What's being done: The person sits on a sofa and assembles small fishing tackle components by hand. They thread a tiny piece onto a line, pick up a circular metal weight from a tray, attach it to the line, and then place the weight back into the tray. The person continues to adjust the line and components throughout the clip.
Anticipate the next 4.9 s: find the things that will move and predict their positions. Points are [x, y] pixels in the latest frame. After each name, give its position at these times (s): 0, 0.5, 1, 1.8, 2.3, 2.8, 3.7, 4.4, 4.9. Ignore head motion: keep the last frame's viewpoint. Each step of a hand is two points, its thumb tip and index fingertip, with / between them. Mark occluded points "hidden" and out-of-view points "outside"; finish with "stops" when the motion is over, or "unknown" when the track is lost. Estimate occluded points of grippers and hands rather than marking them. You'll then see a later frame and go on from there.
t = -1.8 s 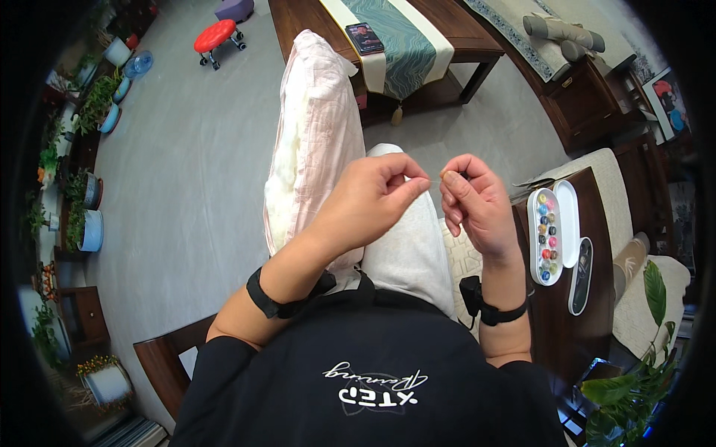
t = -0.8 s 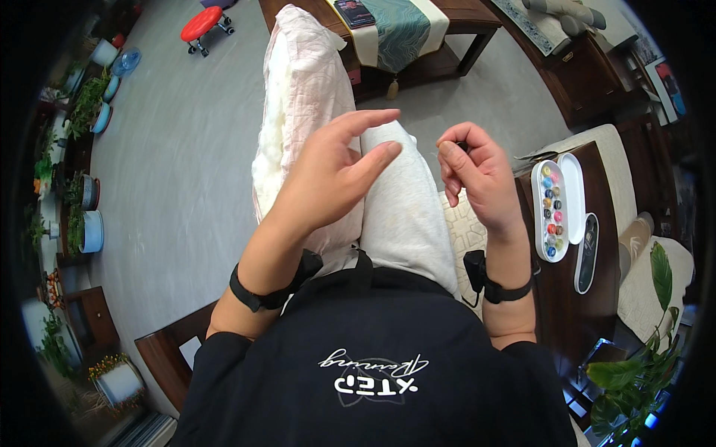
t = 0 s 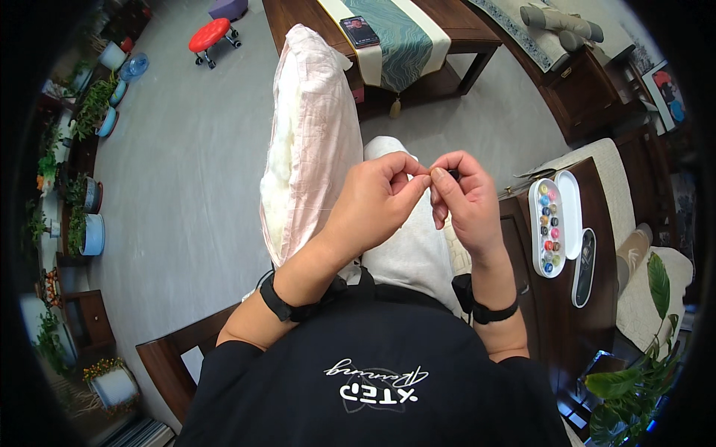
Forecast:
sewing needle: hidden hidden [431, 151] hidden hidden hidden hidden [411, 182] [415, 190]
thin white thread: hidden [438, 173] [428, 159] hidden hidden hidden [428, 164] [413, 171] hidden
small black needle threader: [453, 173] [472, 167] [454, 171] [448, 173] [440, 178] [436, 180] [430, 184] [427, 182] [429, 174]
left hand: [424, 181]/[419, 182] [419, 176]/[414, 181] [416, 156]/[420, 164] [417, 158]/[418, 162] [414, 154]/[410, 161] [412, 168]/[410, 167] [414, 171]/[412, 172] [405, 161]/[405, 168] [396, 162]/[400, 162]
right hand: [437, 169]/[433, 173] [455, 161]/[451, 162] [437, 165]/[432, 165] [430, 163]/[428, 163] [422, 166]/[422, 163] [427, 166]/[422, 167] [457, 159]/[454, 160] [451, 163]/[432, 156] [429, 175]/[425, 176]

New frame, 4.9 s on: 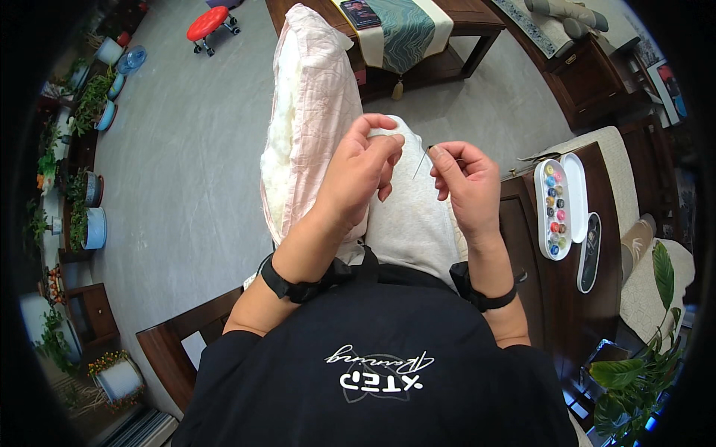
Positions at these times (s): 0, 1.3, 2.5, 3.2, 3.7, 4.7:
sewing needle: [420, 165] hidden [429, 143] [419, 142] hidden hidden
thin white thread: hidden hidden hidden [424, 152] [374, 65] [468, 61]
small black needle threader: [433, 150] hidden [558, 203] hidden hidden hidden
left hand: [399, 136]/[404, 137] [392, 136]/[387, 146] [425, 151]/[419, 159] [415, 149]/[412, 156] [144, 106]/[165, 108] [461, 72]/[429, 94]
right hand: [434, 150]/[429, 151] [489, 139]/[479, 138] [561, 207]/[558, 210] [434, 152]/[429, 148] [514, 111]/[511, 113] [476, 105]/[479, 67]

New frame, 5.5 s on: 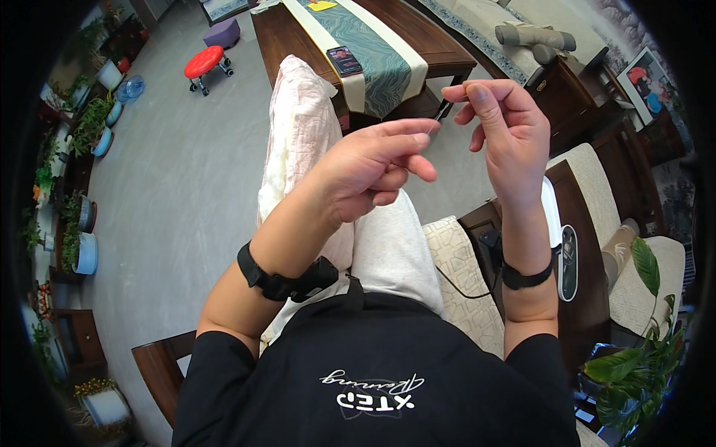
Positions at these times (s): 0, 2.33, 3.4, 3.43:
sewing needle: [433, 126] [260, 101] hidden hidden
thin white thread: [445, 105] [444, 48] [384, 38] [384, 40]
left hand: [422, 130]/[437, 134] [243, 80]/[266, 86] [117, 124]/[126, 137] [120, 124]/[128, 137]

